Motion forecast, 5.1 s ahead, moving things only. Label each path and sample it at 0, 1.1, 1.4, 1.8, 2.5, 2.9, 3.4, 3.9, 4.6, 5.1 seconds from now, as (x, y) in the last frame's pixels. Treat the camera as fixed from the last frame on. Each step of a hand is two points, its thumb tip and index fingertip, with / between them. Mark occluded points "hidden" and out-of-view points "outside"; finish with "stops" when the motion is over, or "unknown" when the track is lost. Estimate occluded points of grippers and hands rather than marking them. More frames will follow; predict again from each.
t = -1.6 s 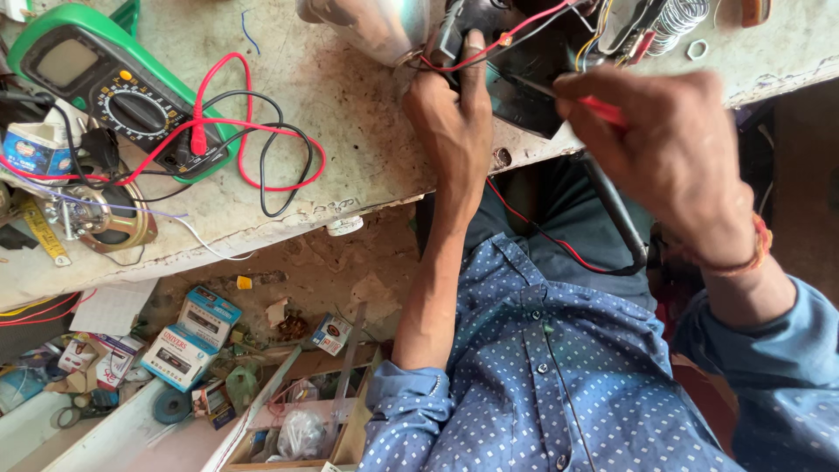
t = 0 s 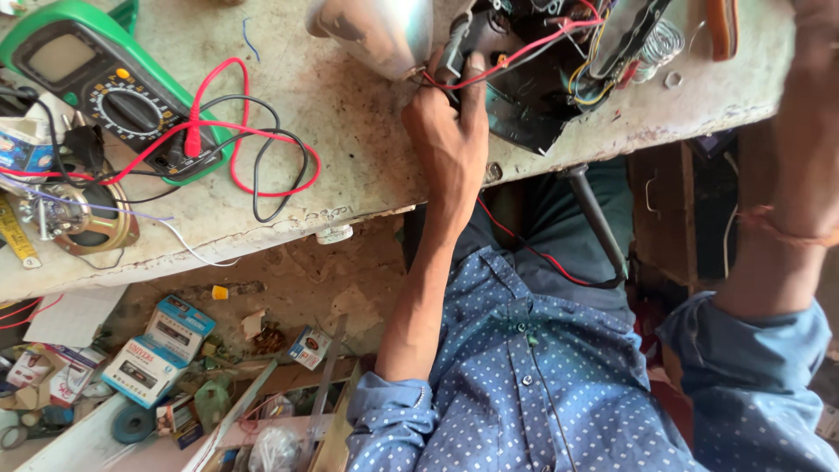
open black torch housing: (544, 59) outside outside outside outside outside outside outside outside outside
silver cone reflector: (378, 29) (382, 19) (390, 16) (392, 17) stops
left hand: (478, 59)/(470, 71) (476, 61)/(472, 59) (481, 58)/(477, 46) (483, 59)/(480, 53) (484, 59)/(480, 52) (487, 60)/(482, 55) (485, 58)/(482, 49) (486, 59)/(480, 49) (489, 58)/(486, 59) (487, 61)/(481, 57)

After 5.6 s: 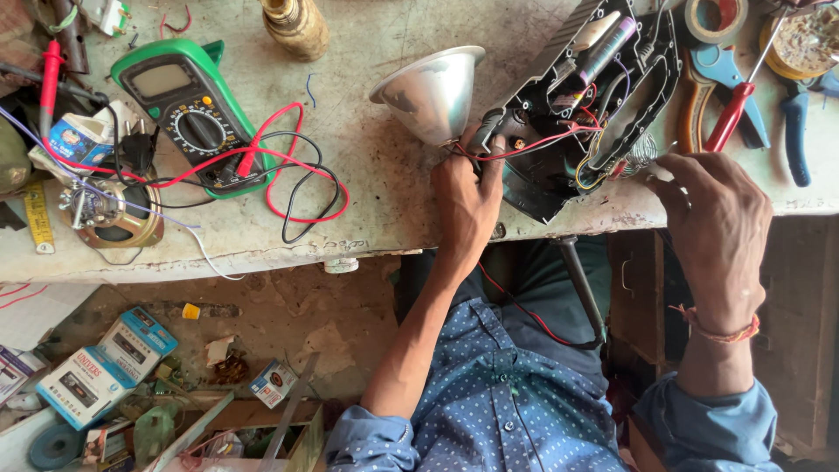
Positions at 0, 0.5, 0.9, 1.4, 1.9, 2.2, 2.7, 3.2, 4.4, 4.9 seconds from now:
left hand: (503, 137)/(497, 139) (504, 137)/(499, 137) (502, 135)/(499, 125) (503, 137)/(501, 128) (509, 135)/(505, 133) (508, 136)/(502, 126) (505, 134)/(502, 137) (512, 131)/(507, 137) (511, 136)/(508, 123) (512, 136)/(508, 119)
right hand: (657, 182)/(663, 167) (650, 180)/(668, 171) (529, 169)/(537, 154) (536, 154)/(548, 160) (629, 163)/(621, 164) (759, 110)/(778, 105) (652, 188)/(674, 185) (637, 207)/(652, 198) (531, 145)/(537, 139) (526, 146)/(529, 137)

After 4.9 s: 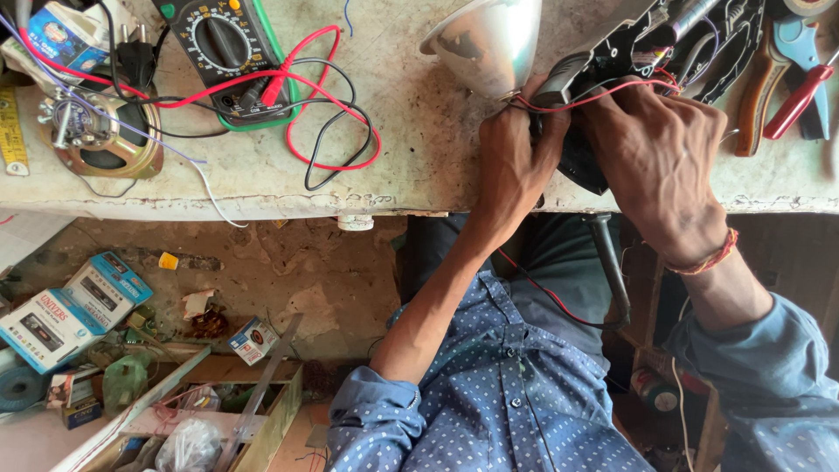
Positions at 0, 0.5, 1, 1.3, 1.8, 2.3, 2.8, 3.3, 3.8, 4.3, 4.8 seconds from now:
left hand: (564, 97)/(559, 79) (563, 99)/(559, 78) (564, 97)/(560, 81) (564, 99)/(559, 80) (561, 98)/(555, 79) (560, 99)/(555, 87) (559, 100)/(553, 82) (551, 103)/(548, 75) (555, 99)/(556, 73) (550, 98)/(552, 79) (540, 100)/(543, 74)
right hand: (582, 109)/(587, 99) (592, 117)/(593, 104) (595, 123)/(602, 102) (596, 119)/(602, 104) (593, 115)/(597, 102) (578, 120)/(594, 99) (575, 116)/(593, 102) (579, 122)/(587, 104) (585, 127)/(582, 93) (584, 122)/(579, 89) (573, 129)/(573, 98)

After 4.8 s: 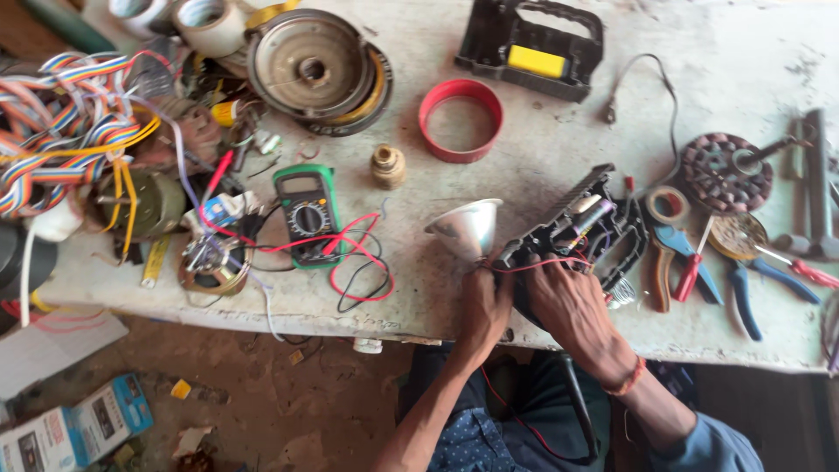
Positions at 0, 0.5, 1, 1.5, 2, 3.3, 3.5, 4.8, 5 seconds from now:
silver cone reflector: (467, 227) (462, 228) (464, 225) (463, 225) (465, 224) (465, 227) (463, 226) (460, 215) (455, 203)
left hand: (510, 265)/(512, 249) (510, 262)/(511, 249) (511, 264)/(513, 249) (511, 261)/(511, 248) (510, 262)/(511, 248) (514, 265)/(515, 252) (518, 266)/(514, 250) (514, 258)/(510, 247) (510, 246)/(504, 237)
right hand: (538, 287)/(535, 265) (536, 290)/(534, 255) (540, 292)/(526, 262) (536, 288)/(538, 283) (540, 286)/(539, 271) (612, 273)/(614, 265) (596, 275)/(603, 269) (663, 279)/(674, 275) (678, 279)/(689, 278)

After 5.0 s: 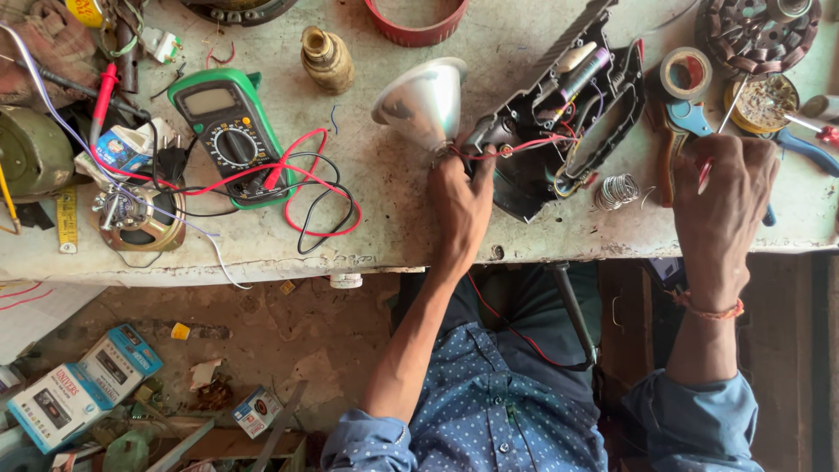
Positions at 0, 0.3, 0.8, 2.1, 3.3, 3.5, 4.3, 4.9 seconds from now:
open black torch housing: (557, 115) (549, 113) (555, 113) (551, 106) (529, 78) stops
silver cone reflector: (422, 102) (415, 100) (418, 105) (416, 81) (384, 92) stops
blue-handled pliers: (787, 151) (787, 151) (764, 156) (748, 129) (530, 150) (531, 150) (518, 146) (519, 154)
left hand: (493, 149)/(485, 138) (485, 144)/(479, 136) (487, 146)/(477, 132) (486, 126)/(482, 118) (461, 124)/(453, 95) stops
right hand: (685, 165)/(699, 162) (717, 174)/(733, 159) (735, 199)/(769, 171) (748, 161)/(759, 146) (540, 186)/(552, 146) (544, 183)/(552, 152) (537, 188)/(559, 135) (553, 186)/(573, 175)

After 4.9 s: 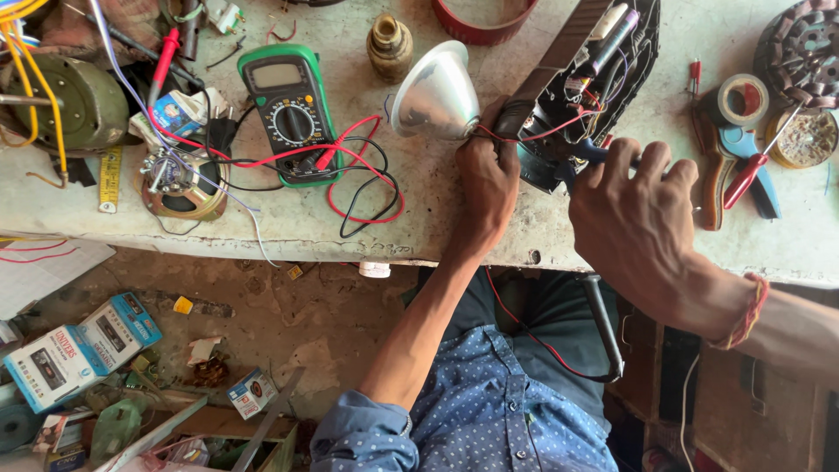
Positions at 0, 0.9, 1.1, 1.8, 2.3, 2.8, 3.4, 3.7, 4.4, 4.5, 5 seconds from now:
open black torch housing: (583, 85) (582, 93) (582, 93) (577, 105) (578, 105) (578, 104) (577, 103) (576, 105) (574, 114) stops
blue-handled pliers: (579, 160) (560, 165) (598, 158) (591, 140) (588, 148) (590, 140) (581, 151) (578, 150) (573, 165) (583, 166) (593, 143)
right hand: (598, 197)/(620, 188) (568, 201)/(601, 215) (615, 213)/(637, 195) (619, 174)/(635, 140) (615, 188)/(627, 161) (621, 169)/(635, 135) (602, 191)/(617, 158) (602, 192)/(621, 166) (575, 219)/(600, 202) (586, 217)/(607, 186) (621, 186)/(636, 154)

